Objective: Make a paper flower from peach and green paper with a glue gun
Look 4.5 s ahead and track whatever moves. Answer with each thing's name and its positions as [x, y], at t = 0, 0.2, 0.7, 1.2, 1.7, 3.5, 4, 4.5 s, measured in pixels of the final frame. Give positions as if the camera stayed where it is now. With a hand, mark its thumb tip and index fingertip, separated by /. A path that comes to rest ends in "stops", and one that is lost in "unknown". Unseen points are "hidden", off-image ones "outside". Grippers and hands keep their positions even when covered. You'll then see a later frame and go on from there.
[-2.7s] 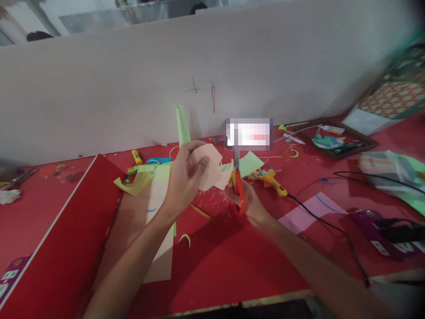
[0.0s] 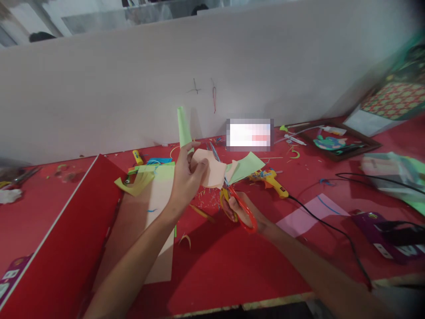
peach paper flower cutout: [211, 168] [211, 169] [202, 163] [199, 157] [196, 152] [202, 156] [203, 157] [205, 159]
left hand: [205, 160]/[200, 145] [207, 160]/[202, 149] [194, 152]/[193, 140] [208, 161]/[188, 129] [206, 156]/[186, 132] [207, 158]/[197, 143] stops

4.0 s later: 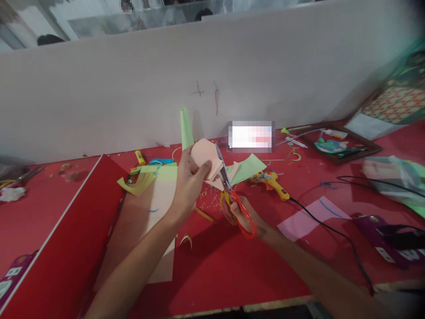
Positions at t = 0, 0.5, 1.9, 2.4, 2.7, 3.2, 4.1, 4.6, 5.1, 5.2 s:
peach paper flower cutout: [206, 159] [208, 160] [214, 164] [227, 177] [229, 180] [226, 181] [221, 174] [231, 175] [233, 171] [236, 179]
orange and yellow scissors: [229, 191] [229, 192] [218, 196] [227, 205] stops
left hand: [211, 160]/[201, 145] [212, 162]/[200, 146] [214, 164]/[205, 143] [221, 183]/[227, 170] [233, 186]/[231, 173] [218, 170]/[214, 157] [206, 165]/[213, 151] [211, 174]/[219, 157] [214, 175]/[215, 143] [223, 180]/[223, 145]

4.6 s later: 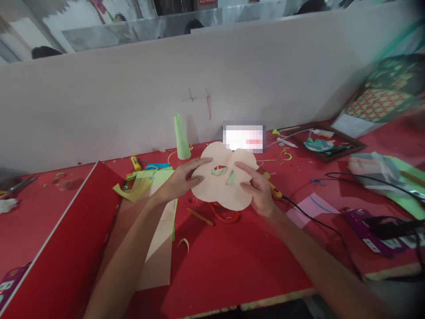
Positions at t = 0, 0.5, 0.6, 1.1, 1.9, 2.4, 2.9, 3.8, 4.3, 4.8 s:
peach paper flower cutout: [224, 176] [227, 172] [230, 181] [230, 186] [207, 226] [154, 204] [145, 191] stops
orange and yellow scissors: [222, 212] [222, 212] [222, 212] [222, 212] [222, 212] [210, 199] [210, 197] [219, 196] stops
green paper cone: [181, 138] [181, 138] [181, 138] [181, 138] [181, 138] [181, 138] [184, 134] [163, 136] [169, 133] [162, 136]
left hand: [205, 177]/[212, 160] [208, 177]/[207, 147] [216, 182]/[215, 148] [229, 185]/[217, 155] [217, 210]/[213, 196] [164, 190]/[164, 183] [192, 146]/[182, 135] [165, 133]/[175, 133] [177, 136]/[181, 133] [173, 134]/[168, 127]
right hand: [239, 182]/[236, 165] [238, 180]/[237, 162] [237, 183]/[234, 163] [232, 185]/[245, 157] [216, 209]/[205, 206] [222, 205]/[218, 198] [222, 203]/[219, 197] [227, 205]/[231, 212] [226, 216]/[237, 217] [228, 205]/[237, 213]

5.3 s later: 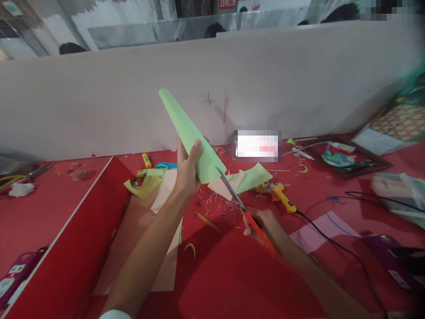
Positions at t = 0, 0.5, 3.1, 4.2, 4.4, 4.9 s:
green paper cone: [193, 139] [189, 139] hidden [188, 143] [186, 142] [184, 145]
right hand: [240, 227]/[249, 228] [239, 217]/[248, 227] [240, 225]/[248, 226] [240, 219]/[251, 226] [239, 218]/[249, 224] [242, 222]/[253, 224]

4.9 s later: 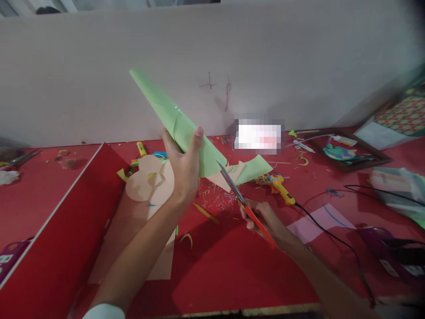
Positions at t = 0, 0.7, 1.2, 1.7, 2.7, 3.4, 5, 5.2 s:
orange and yellow scissors: [242, 200] [249, 195] [251, 196] [243, 200] [242, 200] [243, 199] [243, 201] [241, 202]
green paper cone: [180, 126] [196, 126] [196, 135] [186, 127] [181, 124] [189, 122] [182, 123] [176, 124]
left hand: [202, 131]/[184, 118] [200, 124]/[200, 118] [197, 123]/[200, 115] [204, 126]/[190, 114] [201, 126]/[187, 117] [201, 132]/[191, 114] [199, 127]/[185, 120] [192, 124]/[179, 121]
right hand: [240, 214]/[251, 216] [243, 215]/[254, 219] [243, 213]/[252, 216] [244, 216]/[244, 219] [238, 224]/[241, 219] [238, 210]/[248, 219] [237, 223]/[245, 222] [242, 227]/[241, 223]

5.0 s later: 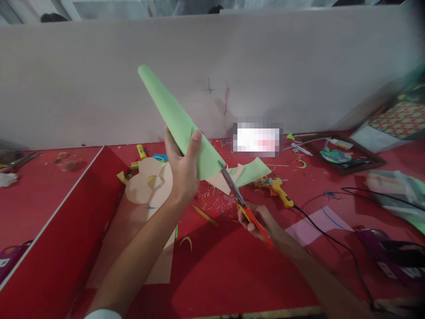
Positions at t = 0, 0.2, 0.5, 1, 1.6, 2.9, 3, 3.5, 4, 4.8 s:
right hand: [236, 225]/[245, 225] [241, 229]/[240, 225] [237, 223]/[244, 224] [236, 226]/[248, 225] [239, 230]/[242, 224] [242, 218]/[248, 225] [241, 220]/[248, 225] [237, 226]/[250, 224] [245, 228]/[246, 225] [236, 217]/[244, 223]

